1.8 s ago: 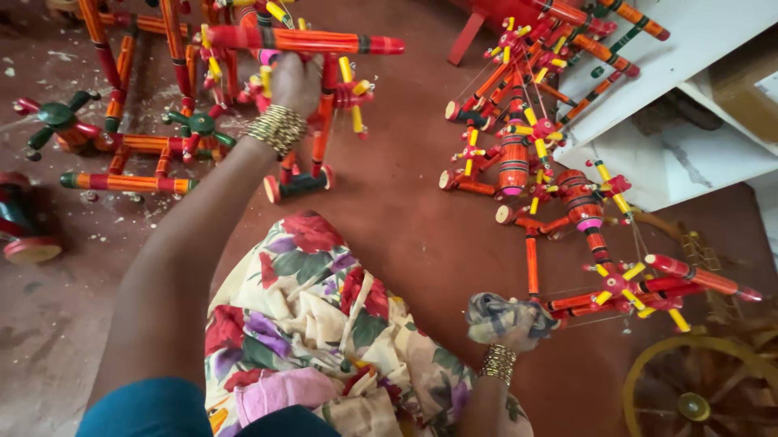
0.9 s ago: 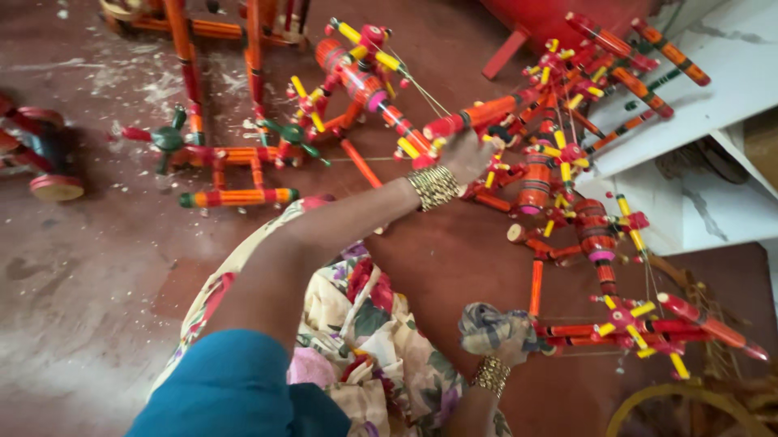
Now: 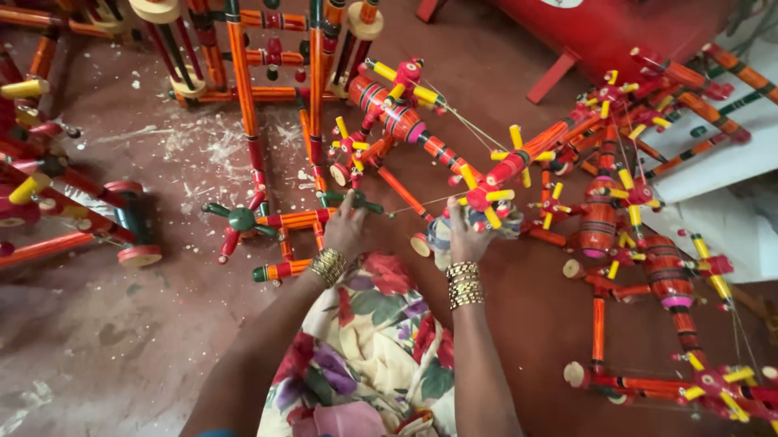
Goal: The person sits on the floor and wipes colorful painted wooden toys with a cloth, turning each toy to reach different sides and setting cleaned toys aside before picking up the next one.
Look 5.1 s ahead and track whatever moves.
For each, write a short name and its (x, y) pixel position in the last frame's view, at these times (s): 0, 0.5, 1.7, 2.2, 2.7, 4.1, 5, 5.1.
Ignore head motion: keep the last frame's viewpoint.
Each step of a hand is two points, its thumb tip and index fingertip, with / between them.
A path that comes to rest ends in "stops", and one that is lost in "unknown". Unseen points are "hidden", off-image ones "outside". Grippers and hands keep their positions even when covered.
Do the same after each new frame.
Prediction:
red-orange wooden push toy with yellow propellers: (440, 153) (425, 114) (445, 119) (444, 117) (454, 137) (448, 130) (480, 195) (479, 194)
blue-grey checked cloth: (468, 231) (447, 192) (460, 215) (457, 198) (466, 222) (451, 215) (478, 288) (477, 287)
left hand: (368, 219)/(367, 207) (366, 211)/(361, 196) (371, 168)/(366, 166) (361, 178)/(346, 158) (388, 198)/(387, 193) (380, 198)/(385, 188) (377, 214)/(378, 194) (373, 203)/(370, 183)
right hand: (453, 199)/(482, 193) (450, 154)/(493, 159) (457, 195)/(471, 185) (456, 159)/(473, 159) (463, 180)/(477, 182) (450, 177)/(466, 177) (480, 245)/(506, 243) (477, 244)/(504, 242)

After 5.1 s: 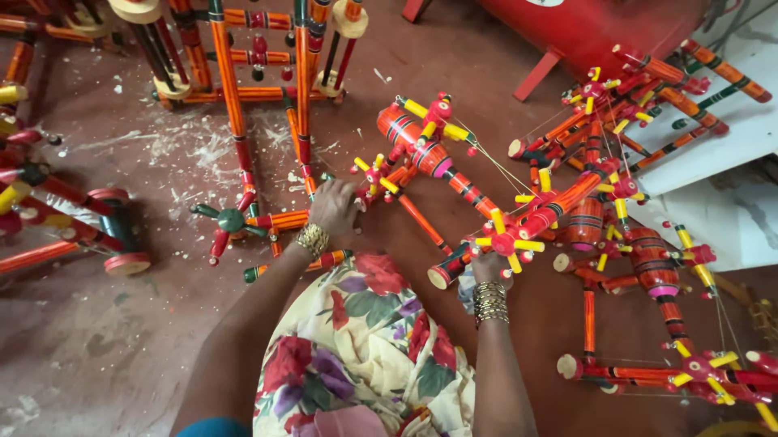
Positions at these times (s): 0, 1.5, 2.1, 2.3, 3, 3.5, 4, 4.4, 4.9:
red-orange wooden push toy with yellow propellers: (469, 192) (494, 222) (537, 272) (549, 286) (584, 311) (584, 303) (593, 301) (593, 317) (621, 334)
blue-grey checked cloth: (470, 284) (489, 309) (535, 361) (545, 375) (560, 340) (526, 308) (503, 310) (499, 336) (578, 364)
left hand: (364, 204)/(361, 183) (361, 208)/(362, 191) (423, 209)/(419, 177) (519, 239)/(526, 200) (569, 259)/(561, 225) (574, 260)/(553, 245) (583, 256)/(561, 244) (587, 268)/(561, 254) (531, 347)/(534, 305)
right hand: (469, 241)/(496, 239) (497, 267)/(507, 276) (541, 310)/(552, 316) (548, 336)/(565, 342) (543, 340)/(574, 336) (507, 308)/(513, 293) (482, 299)/(494, 280) (482, 343)/(484, 317) (554, 385)/(602, 352)

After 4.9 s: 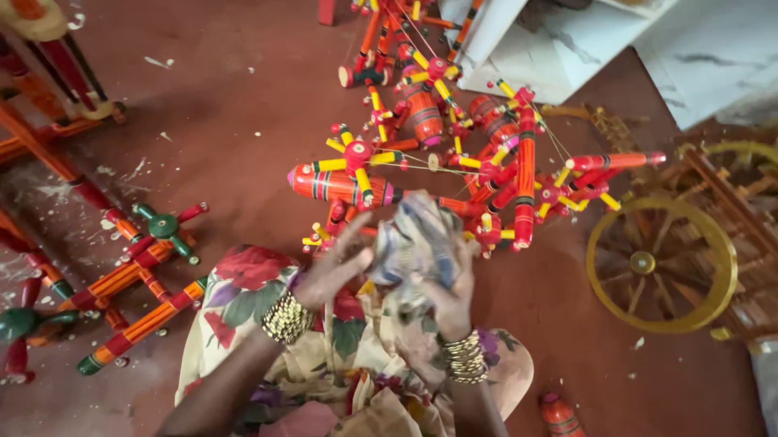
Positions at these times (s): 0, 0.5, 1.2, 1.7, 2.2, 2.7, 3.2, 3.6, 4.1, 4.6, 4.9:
red-orange wooden push toy with yellow propellers: (438, 200) (408, 196) (416, 193) (415, 203) (429, 216) (419, 205) (415, 202) (423, 204) (423, 204) (386, 211) (370, 202)
blue-grey checked cloth: (417, 246) (246, 157) (286, 179) (249, 180) (392, 228) (387, 246) (381, 285) (508, 197) (502, 176) (488, 144) (491, 209)
left hand: (372, 255)/(370, 215) (262, 170)/(231, 134) (302, 156)/(306, 150) (251, 167)/(249, 161) (386, 243)/(389, 196) (357, 165)/(348, 130) (362, 162)/(348, 128) (502, 248)/(505, 211) (509, 210)/(514, 221) (451, 236)/(455, 201) (431, 225)/(436, 184)
right hand: (405, 276)/(432, 225) (372, 196)/(378, 172) (372, 192)/(377, 166) (373, 199)/(381, 172) (383, 269)/(405, 223) (393, 283)/(400, 248) (390, 315)/(386, 286) (510, 199)/(520, 174) (500, 197)/(526, 164) (479, 171)/(500, 134) (490, 223)/(503, 195)

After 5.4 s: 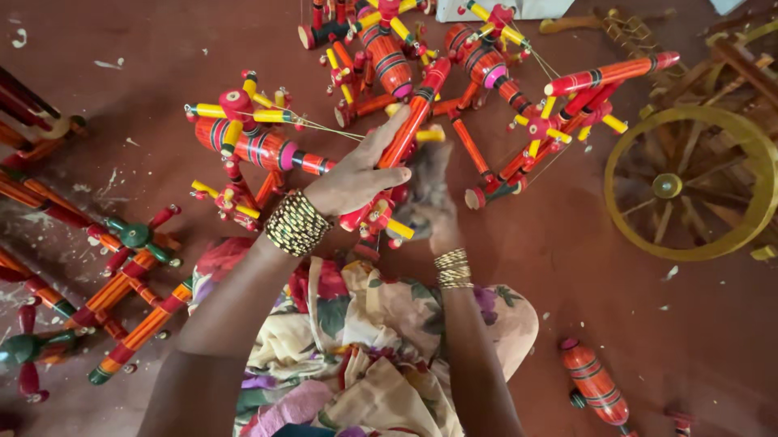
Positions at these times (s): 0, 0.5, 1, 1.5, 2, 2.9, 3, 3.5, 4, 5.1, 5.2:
red-orange wooden push toy with yellow propellers: (328, 166) (336, 165) (328, 166) (332, 164) (337, 162) (324, 175) (324, 175) (324, 175) (339, 164) (329, 188) (326, 191)
blue-grey checked cloth: (425, 188) (415, 213) (407, 227) (411, 218) (410, 234) (407, 270) (390, 271) (264, 218) (339, 201) (293, 231) (279, 223)
left hand: (408, 176)/(406, 108) (409, 177)/(410, 108) (400, 179)/(405, 109) (401, 179)/(408, 107) (409, 181)/(416, 109) (343, 189)/(354, 175) (327, 226)/(338, 224) (268, 224)/(264, 211) (360, 225)/(366, 203) (288, 234)/(298, 223) (266, 232)/(278, 213)
right hand: (416, 203)/(416, 182) (404, 234)/(401, 204) (406, 225)/(400, 205) (406, 222)/(438, 201) (378, 194)/(384, 170) (419, 288)/(417, 262) (398, 296)/(399, 262) (359, 266)/(365, 246) (360, 228)/(367, 215) (388, 240)/(392, 227) (414, 251)/(418, 234)

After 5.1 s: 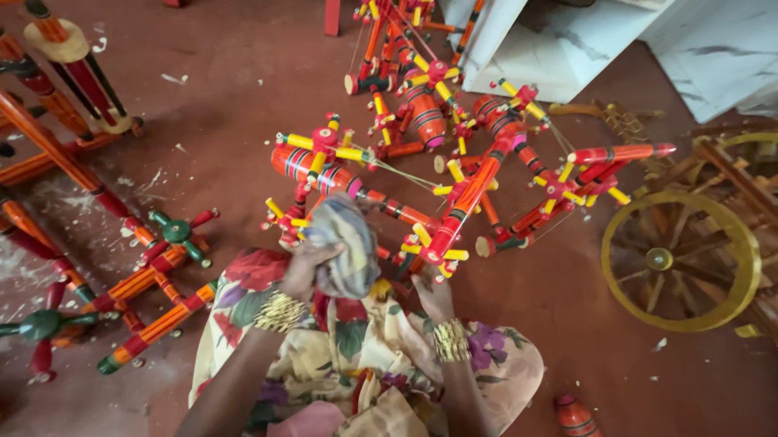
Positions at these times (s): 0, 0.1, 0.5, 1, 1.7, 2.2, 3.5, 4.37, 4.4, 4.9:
red-orange wooden push toy with yellow propellers: (396, 209) (401, 209) (401, 209) (399, 199) (405, 199) (385, 186) (387, 196) (449, 211) (449, 211) (461, 218)
blue-grey checked cloth: (343, 245) (338, 235) (504, 248) (506, 246) (475, 126) (479, 203) (278, 183) (376, 233) (391, 236) (409, 196)
left hand: (339, 247)/(347, 239) (327, 241)/(337, 226) (481, 301)/(491, 209) (425, 196)/(463, 187) (467, 245)/(470, 201) (458, 255)/(463, 202) (278, 198)/(264, 170) (364, 249)/(359, 199) (377, 260)/(377, 207) (348, 150)/(356, 157)
right hand: (416, 270)/(421, 259) (441, 283)/(445, 267) (488, 283)/(545, 237) (519, 252)/(536, 219) (492, 122)/(513, 95) (499, 210)/(509, 185) (415, 206)/(426, 184) (377, 282)/(403, 229) (366, 280)/(394, 225) (392, 216)/(409, 183)

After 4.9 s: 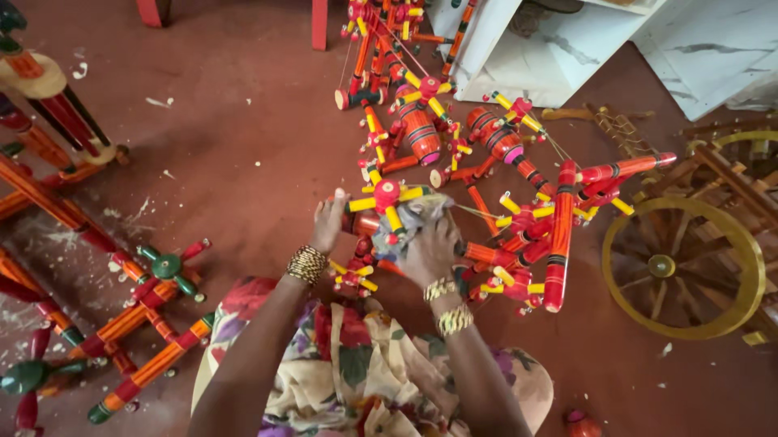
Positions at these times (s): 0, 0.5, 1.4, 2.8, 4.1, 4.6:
red-orange wooden push toy with yellow propellers: (468, 250) (478, 257) (435, 247) (345, 173) (396, 187) (408, 215)
blue-grey checked cloth: (411, 225) (457, 239) (546, 305) (486, 284) (485, 282) (553, 280)
left hand: (345, 181)/(353, 185) (371, 222)/(358, 205) (347, 298)/(321, 251) (371, 291)/(335, 281) (351, 86)/(319, 51) (368, 156)/(348, 117)
right hand: (394, 247)/(411, 212) (453, 263)/(455, 239) (545, 308)/(581, 292) (484, 281)/(499, 261) (489, 278)/(499, 259) (537, 272)/(563, 261)

